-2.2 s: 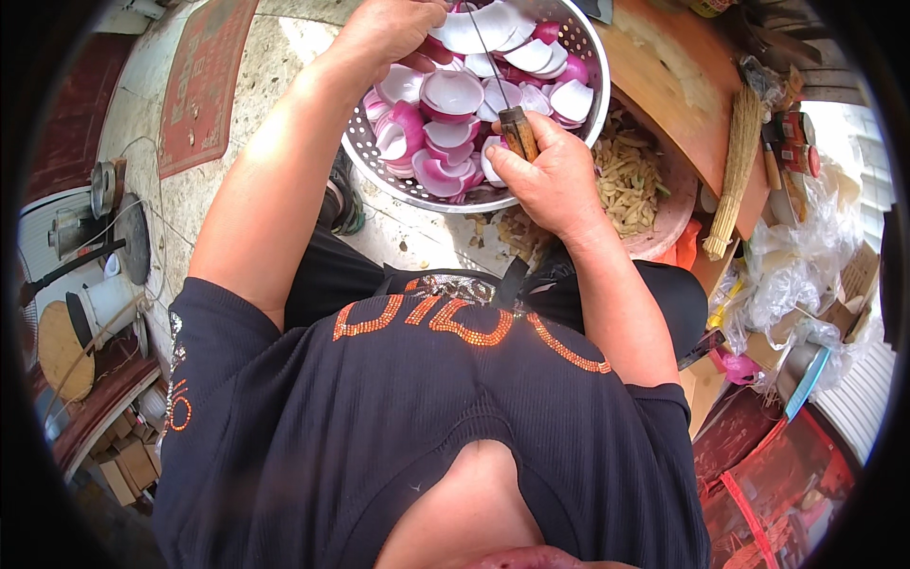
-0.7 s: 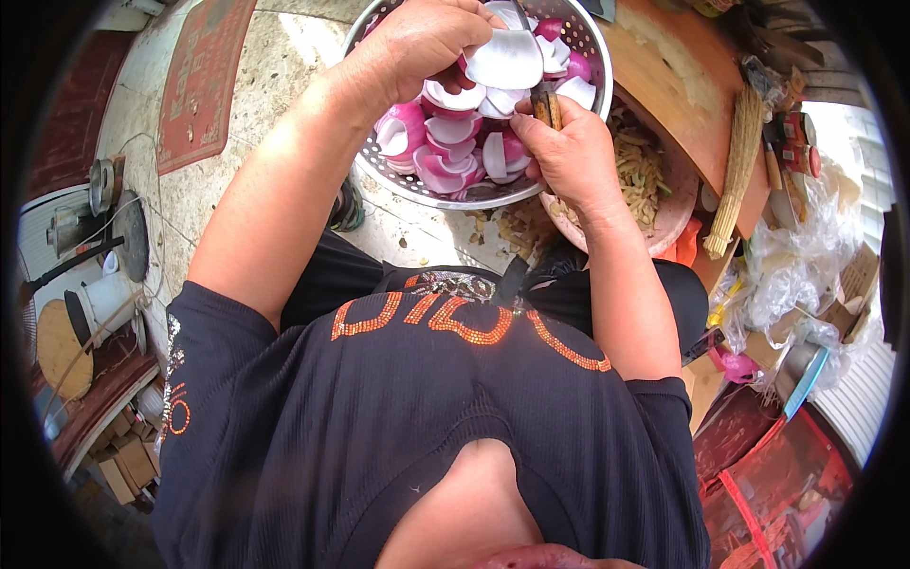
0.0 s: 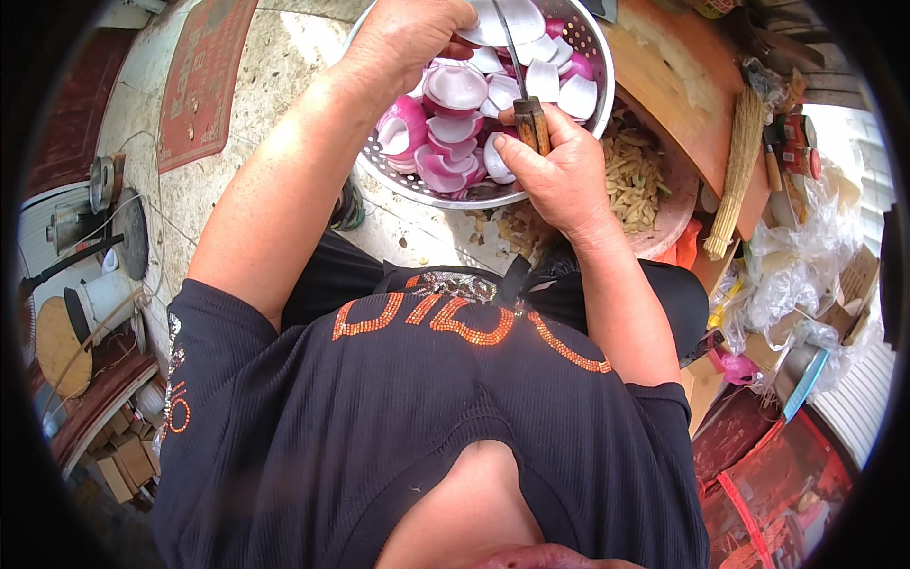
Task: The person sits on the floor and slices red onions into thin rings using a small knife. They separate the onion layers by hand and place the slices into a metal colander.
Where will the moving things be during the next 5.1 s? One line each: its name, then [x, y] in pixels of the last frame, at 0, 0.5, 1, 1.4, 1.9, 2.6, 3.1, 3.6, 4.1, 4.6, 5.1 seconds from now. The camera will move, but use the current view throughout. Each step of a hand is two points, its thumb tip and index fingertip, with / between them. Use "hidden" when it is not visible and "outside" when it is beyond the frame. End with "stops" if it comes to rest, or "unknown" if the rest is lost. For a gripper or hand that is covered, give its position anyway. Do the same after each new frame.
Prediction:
small curved knife with wooden handle: [525, 97] [528, 95] [547, 86] [524, 99] [520, 100] [530, 102] [569, 122] [706, 169] [673, 144] [621, 126] [509, 140]
red onion piece: [498, 21] [508, 36] [501, 41] [500, 20] [495, 22] [501, 36] [540, 110] [527, 99] hidden hidden hidden
red onion piece: hidden hidden hidden hidden hidden hidden hidden hidden [453, 84] [458, 89] [473, 47]
left hand: [466, 14]/[466, 1] [482, 32]/[486, 19] [489, 31]/[483, 18] [485, 16]/[482, 9] [462, 17]/[467, 22] [479, 39]/[484, 45] [538, 119]/[549, 111] [527, 110]/[534, 90] [486, 11]/outside [435, 93]/[440, 65] [453, 41]/[453, 27]
right hand: [497, 144]/[508, 126] [502, 132]/[505, 122] [515, 126]/[521, 113] [501, 140]/[512, 113] [501, 140]/[513, 120] [507, 140]/[519, 123] [539, 149]/[564, 102] [666, 156]/[682, 132] [645, 147]/[632, 131] [577, 142]/[576, 125] [493, 187]/[502, 157]

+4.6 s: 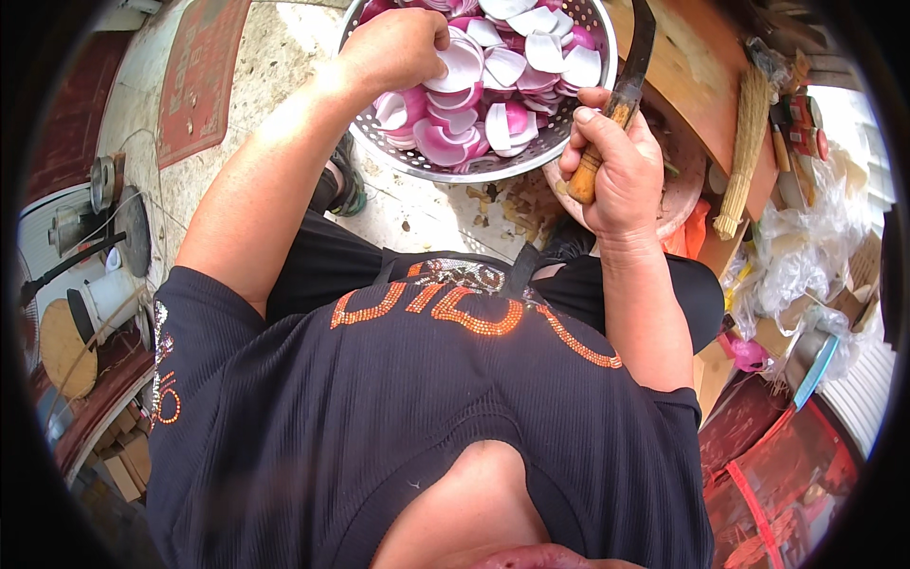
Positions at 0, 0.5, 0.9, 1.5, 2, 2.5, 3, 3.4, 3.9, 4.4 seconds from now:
small curved knife with wooden handle: [626, 94] [510, 111] [513, 107] [547, 87] [555, 86] [561, 86] [553, 90] [548, 91] [547, 92] [532, 103]
red onion piece: [456, 63] [469, 19] [483, 12] [524, 29] [504, 14] hidden hidden hidden hidden hidden
red onion piece: hidden hidden hidden hidden hidden [450, 57] [452, 56] [449, 52] [475, 23] [478, 11]
left hand: [433, 69]/[437, 41] [450, 15]/[449, 2] [457, 4]/[452, 0] [510, 27]/[502, 15] [490, 7]/outside [444, 48]/[437, 22] [434, 58]/[430, 29] [445, 50]/[439, 32] [486, 20]/[486, 8] [471, 5]/outside
right hand: [580, 110]/[579, 95] [495, 159]/[503, 128] [498, 156]/[506, 123] [521, 129]/[518, 117] [524, 132]/[529, 110] [526, 128]/[532, 100] [520, 134]/[531, 117] [518, 137]/[528, 115] [517, 140]/[527, 116] [506, 151]/[515, 118]

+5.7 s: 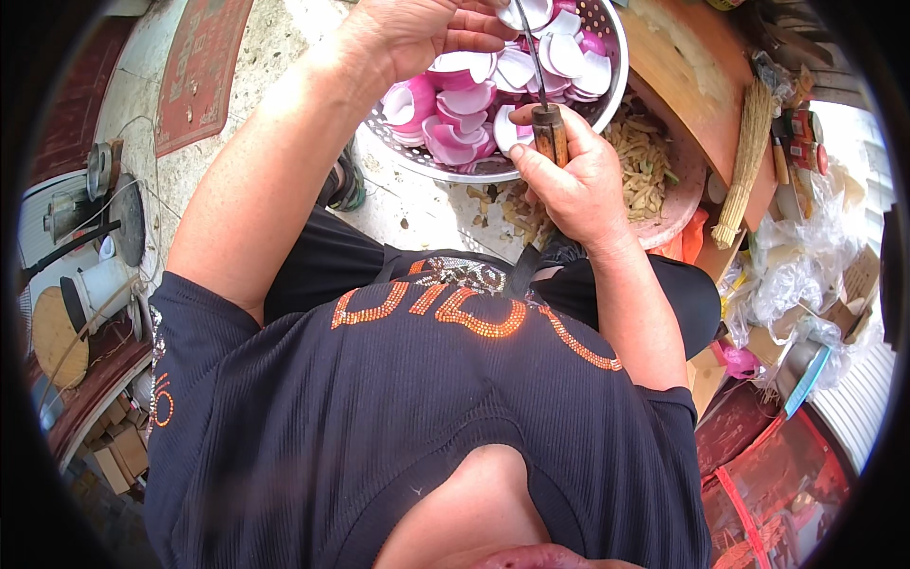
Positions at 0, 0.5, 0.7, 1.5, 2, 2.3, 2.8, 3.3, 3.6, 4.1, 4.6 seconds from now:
small curved knife with wooden handle: [545, 105] [559, 92] [566, 91] [553, 98] [543, 99] [541, 103] [540, 101] [543, 101] [553, 91] [548, 96] [541, 100]
red onion piece: [525, 11] [524, 51] hidden hidden hidden hidden hidden hidden hidden hidden hidden
red onion piece: hidden hidden [466, 60] [472, 68] [483, 33] [512, 20] [516, 17] [515, 16] [515, 35] [512, 16] [519, 16]
left hand: outside [513, 23]/[510, 27] outside [443, 89]/[436, 51] [462, 22]/[457, 12] [476, 12]/[482, 6] outside outside [500, 12]/[508, 11] [483, 10]/outside [493, 8]/outside
right hand: [515, 154]/[518, 126] [527, 128]/[531, 112] [528, 127]/[535, 107] [523, 143]/[532, 121] [518, 145]/[531, 122] [518, 147]/[532, 128] [519, 147]/[530, 125] [518, 147]/[525, 125] [526, 131]/[526, 118] [513, 142]/[521, 115] [509, 144]/[514, 121]

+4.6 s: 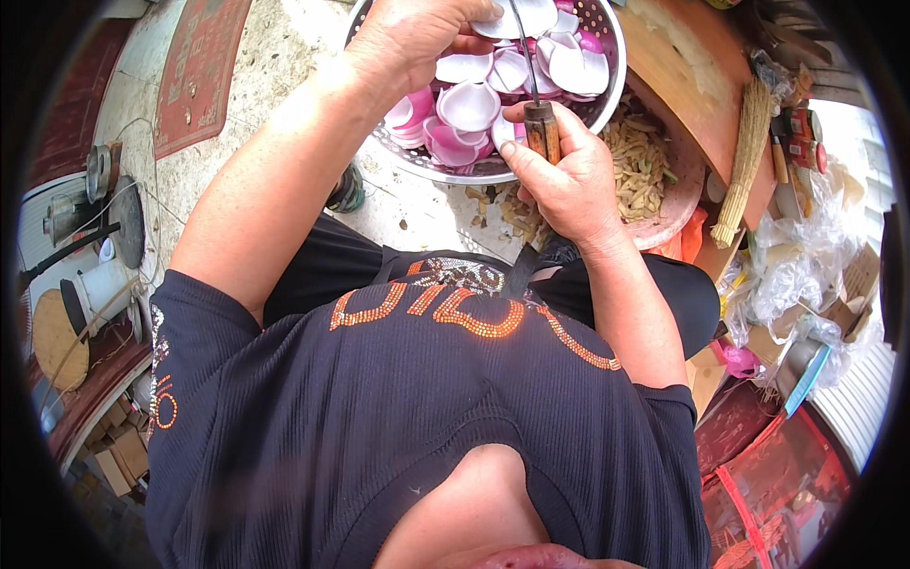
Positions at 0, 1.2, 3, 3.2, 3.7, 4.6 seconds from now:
small curved knife with wooden handle: [537, 101] [561, 91] [573, 76] [556, 88] [539, 98] [542, 79]
red onion piece: [464, 67] [468, 57] [526, 24] [513, 12] [508, 12] [473, 43]
left hand: [489, 9]/outside [444, 56]/[441, 28] [511, 8]/outside outside [486, 3]/outside [475, 33]/[469, 23]
right hand: [506, 145]/[511, 123] [521, 131]/[526, 111] [534, 109]/[534, 95] [522, 127]/[525, 107] [509, 141]/[514, 117] [505, 119]/[504, 101]

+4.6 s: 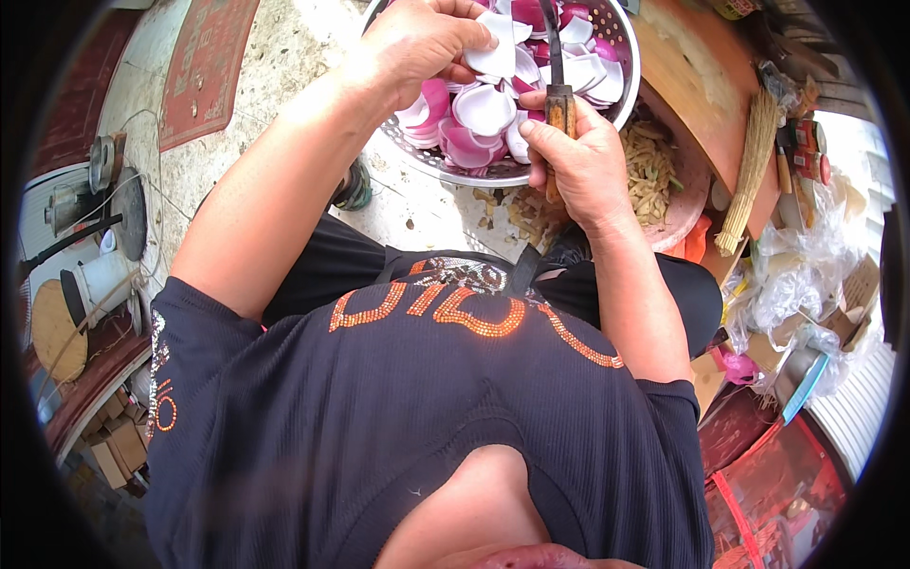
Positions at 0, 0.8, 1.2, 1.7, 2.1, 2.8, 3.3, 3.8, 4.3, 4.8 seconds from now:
small curved knife with wooden handle: [559, 85] [594, 93] [545, 109] [541, 109] [564, 91] [590, 81] [564, 96] [541, 103] [545, 103] [577, 76]
red onion piece: [483, 110] [480, 117] [512, 27] [521, 23] [557, 21] hidden hidden hidden hidden hidden
red onion piece: hidden hidden [473, 109] [473, 109] [473, 109] [473, 109] [488, 58] [515, 18] [529, 22] [556, 50]
left hand: [493, 36]/[487, 25] [472, 86]/[473, 72] [481, 13]/[477, 4] [491, 6]/outside [524, 5]/outside [498, 34]/[498, 21] [473, 37]/[465, 30] outside [503, 1]/outside [553, 40]/[550, 38]
right hand: [521, 123]/[520, 105] [549, 128]/[551, 108] [515, 154]/[520, 123] [513, 153]/[517, 125] [529, 127]/[529, 110] [551, 117]/[556, 102] [531, 137]/[538, 112] [514, 150]/[519, 120] [516, 144]/[520, 118] [543, 115]/[546, 105]

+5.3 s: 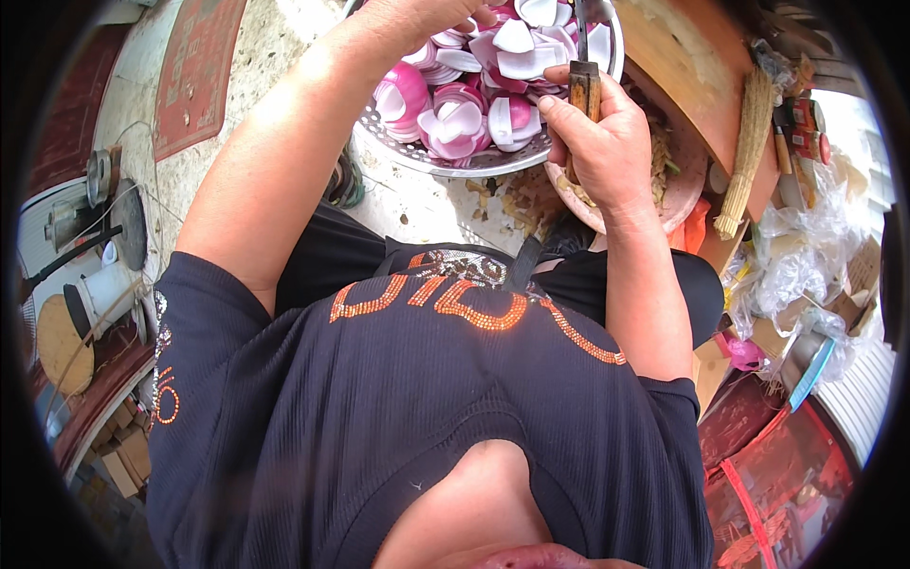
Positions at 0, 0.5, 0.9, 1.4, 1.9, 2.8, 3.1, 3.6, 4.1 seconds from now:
small curved knife with wooden handle: [583, 63] [568, 67] [562, 75] [534, 88] [534, 88] [530, 91] [515, 102] [504, 99] [574, 92]
red onion piece: [455, 122] [458, 128] [482, 23] [470, 7] [479, 6] [500, 13] [492, 58] [450, 95] hidden
left hand: outside [464, 100]/[466, 85] [480, 12]/outside outside outside [483, 2]/outside [485, 53]/[479, 46] [462, 91]/[463, 76] [482, 25]/[488, 8]
right hand: [541, 99]/[545, 84] [529, 108]/[535, 89] [524, 122]/[529, 97] [503, 140]/[509, 108] [506, 137]/[514, 110] [507, 134]/[520, 114] [492, 149]/[501, 129] [473, 147]/[478, 125] [526, 132]/[531, 104]

